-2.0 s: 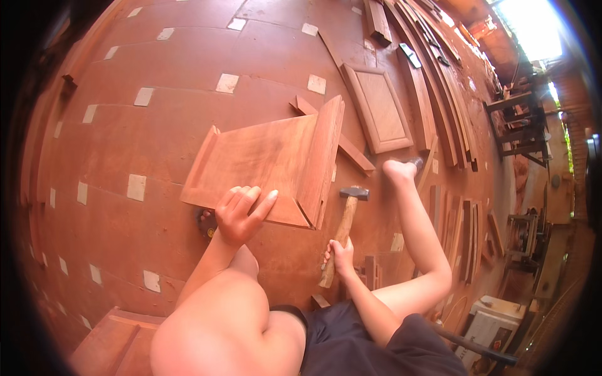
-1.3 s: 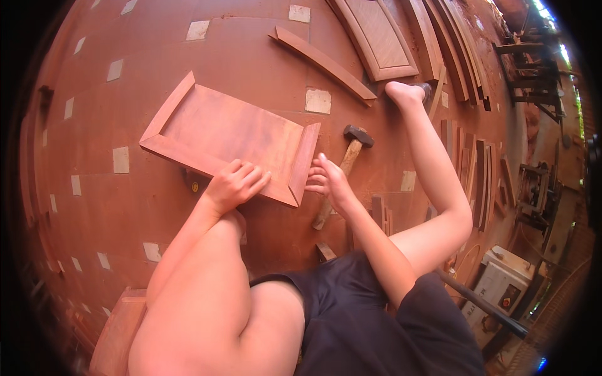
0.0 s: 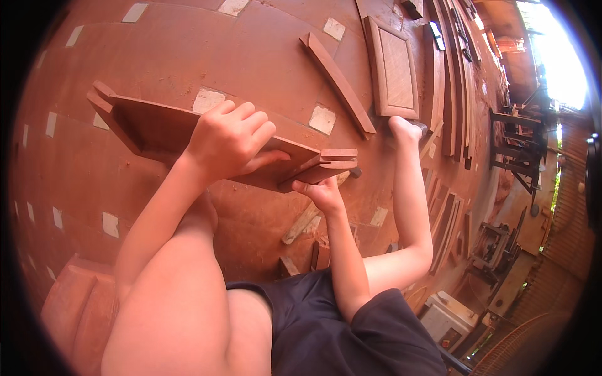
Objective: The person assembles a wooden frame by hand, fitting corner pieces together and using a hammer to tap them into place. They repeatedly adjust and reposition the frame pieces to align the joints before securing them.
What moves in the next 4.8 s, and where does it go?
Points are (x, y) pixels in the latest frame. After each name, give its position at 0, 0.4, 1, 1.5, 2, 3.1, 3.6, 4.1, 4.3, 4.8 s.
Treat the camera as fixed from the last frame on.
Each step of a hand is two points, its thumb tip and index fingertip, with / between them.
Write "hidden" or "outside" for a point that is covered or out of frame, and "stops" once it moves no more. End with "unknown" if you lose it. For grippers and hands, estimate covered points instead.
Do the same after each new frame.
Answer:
wooden panel with partial frame: (202, 139) (204, 153) (199, 157) (197, 151) (189, 142) (273, 185) (273, 183) (278, 179) (280, 179) (273, 176)
short slotted wooden frame rail: (320, 167) (323, 185) (314, 197) (331, 193) (367, 187) (360, 208) (339, 206) (338, 206) (353, 198) (373, 197)
left hand: (281, 152)/(256, 139) (269, 171)/(244, 156) (270, 173)/(234, 168) (265, 165)/(238, 146) (272, 149)/(236, 138) (296, 187)/(284, 174) (286, 190)/(275, 176) (289, 184)/(280, 168) stops
right hand: (293, 186)/(302, 158) (286, 201)/(300, 173) (283, 207)/(292, 179) (304, 206)/(317, 181) (359, 190)/(372, 177) (364, 191)/(350, 187) (341, 188)/(332, 189) (350, 194)/(322, 192) (358, 200)/(329, 197) (377, 200)/(349, 189)

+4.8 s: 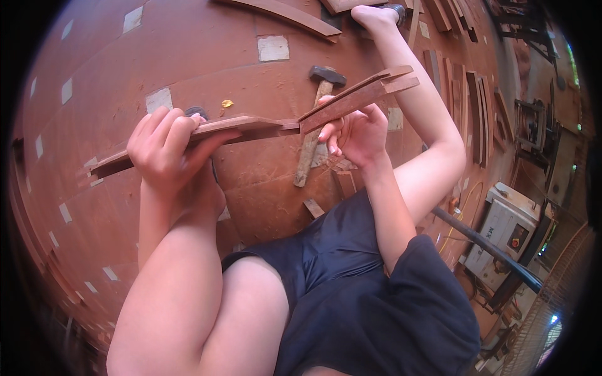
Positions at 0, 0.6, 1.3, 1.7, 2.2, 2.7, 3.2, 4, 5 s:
wooden panel with partial frame: (199, 138) (189, 143) (180, 145) (182, 141) (191, 141) (186, 141) (183, 140) (181, 136) (187, 136)
short slotted wooden frame rail: (356, 99) (354, 97) (355, 97) (335, 103) (330, 105) (323, 106) (334, 86) (352, 106) (341, 121)
left hand: (230, 132)/(196, 125) (241, 127)/(205, 128) (247, 120)/(209, 122) (249, 118)/(212, 118) (257, 126)/(223, 125) (254, 125)/(216, 126) (247, 116)/(205, 117) (257, 107)/(218, 103) (262, 116)/(224, 118)
right hand: (363, 101)/(320, 102) (360, 106)/(321, 100) (359, 98)/(324, 94) (339, 115)/(310, 115) (302, 135)/(297, 117) (306, 136)/(312, 117) (315, 124)/(303, 103) (338, 124)/(321, 111) (301, 144)/(307, 122)

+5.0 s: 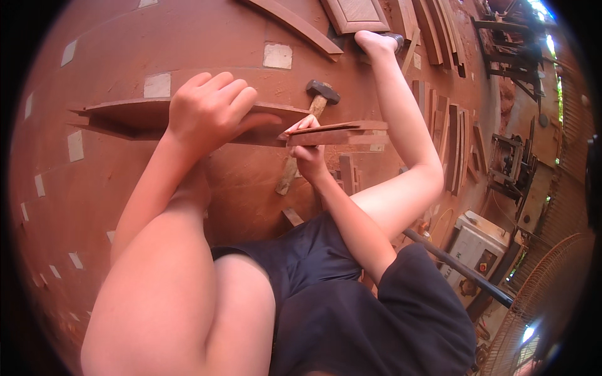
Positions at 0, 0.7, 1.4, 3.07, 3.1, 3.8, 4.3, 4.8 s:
wooden panel with partial frame: (193, 120) (192, 124) (189, 115) (181, 102) (180, 101) (255, 76) (288, 87) (265, 94)
short slotted wooden frame rail: (334, 134) (314, 124) (263, 95) (247, 71) (244, 69) (284, 50) (298, 51) (271, 56)
left hand: (269, 115)/(235, 109) (266, 116)/(233, 110) (223, 89)/(190, 86) (86, 98)/(91, 106) (86, 97)/(91, 105) (176, 58)/(181, 52) (149, 60)/(151, 55) (238, 79)/(222, 31)
right hand: (292, 151)/(301, 131) (280, 143)/(287, 124) (276, 120)/(278, 94) (274, 115)/(276, 94) (273, 114)/(275, 94) (394, 117)/(408, 94) (369, 110)/(384, 79) (303, 92)/(326, 62)

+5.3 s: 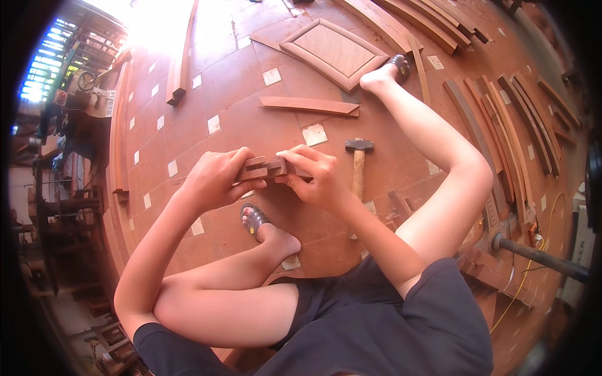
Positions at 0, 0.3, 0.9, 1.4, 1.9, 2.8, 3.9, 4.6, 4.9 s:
wooden panel with partial frame: (263, 177) (260, 185) (273, 170) (254, 160) (239, 151) (238, 153) (241, 151) (240, 149) (230, 159)
short slotted wooden frame rail: (259, 168) (257, 183) (246, 161) (243, 135) (220, 116) (222, 116) (225, 111) (224, 114) (201, 118)
hammer with wooden handle: (358, 180) (358, 180) (360, 182) (354, 171) (350, 154) (270, 67) (341, 80) (307, 111) (332, 112)
left hand: (260, 185)/(246, 164) (264, 198)/(253, 177) (231, 175)/(228, 157) (233, 162)/(226, 140) (214, 127)/(205, 131) (184, 114)/(200, 119) (229, 130)/(215, 126) (227, 131)/(212, 125) (209, 125)/(197, 131)
right hand: (283, 177)/(281, 156) (281, 191)/(279, 169) (341, 205)/(366, 188) (343, 172)/(343, 174) (338, 167)/(342, 162) (279, 153)/(276, 123) (347, 109)/(337, 99) (318, 141)/(311, 133) (335, 145)/(330, 133)

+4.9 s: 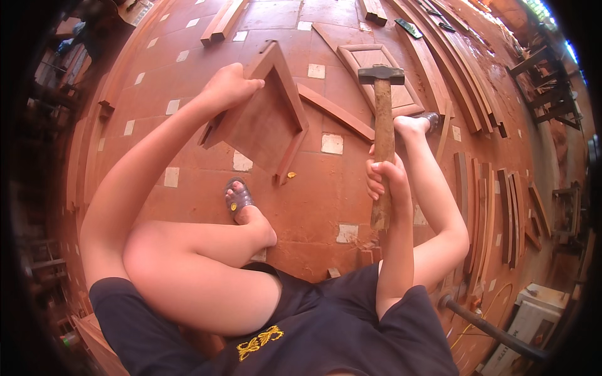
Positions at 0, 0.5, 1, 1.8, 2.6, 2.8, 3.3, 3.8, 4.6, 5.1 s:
wooden panel with partial frame: (260, 127) (293, 122) (305, 120) (326, 137) (329, 132) (328, 135) (329, 129) (326, 126) stops
short slotted wooden frame rail: (254, 71) (253, 88) (266, 75) (326, 118) (344, 98) (338, 100) (339, 90) (334, 82) (321, 80) (325, 80)
hammer with wooden handle: (383, 136) (356, 144) (363, 144) (383, 164) (388, 157) (400, 164) (435, 189) (426, 195) (398, 177) (416, 169)
left hand: (260, 83)/(240, 81) (257, 68)/(248, 73) (271, 47)/(250, 41) (317, 119)/(300, 78) (307, 95)/(295, 66) (285, 98)/(287, 74) (289, 90)/(285, 70) (287, 92)/(280, 74) (274, 98)/(269, 80) (270, 95)/(265, 77)
right hand: (374, 165)/(372, 153) (339, 169)/(344, 162) (345, 160)/(347, 153) (369, 168)/(369, 164) (377, 158)/(377, 155) (394, 162)/(392, 158) (423, 201)/(421, 193) (407, 214)/(407, 201) (383, 210)/(380, 193) (402, 183)/(401, 172)

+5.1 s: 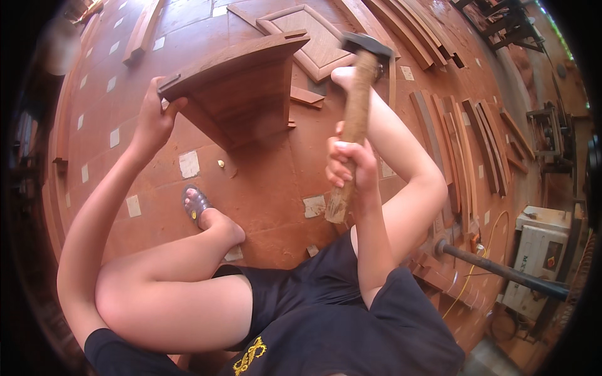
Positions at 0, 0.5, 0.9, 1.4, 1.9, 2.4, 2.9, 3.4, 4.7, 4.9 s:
hammer with wooden handle: (355, 122) (374, 114) (364, 112) (366, 117) (326, 131) (324, 138) (350, 127) (353, 124) (356, 108) (379, 108)
right hand: (343, 142)/(338, 130) (364, 132)/(356, 115) (364, 134)/(353, 118) (365, 147)/(354, 129) (324, 159)/(315, 144) (317, 165)/(313, 152) (346, 137)/(339, 124) (352, 133)/(345, 119) (350, 146)/(347, 126) (374, 137)/(367, 118)

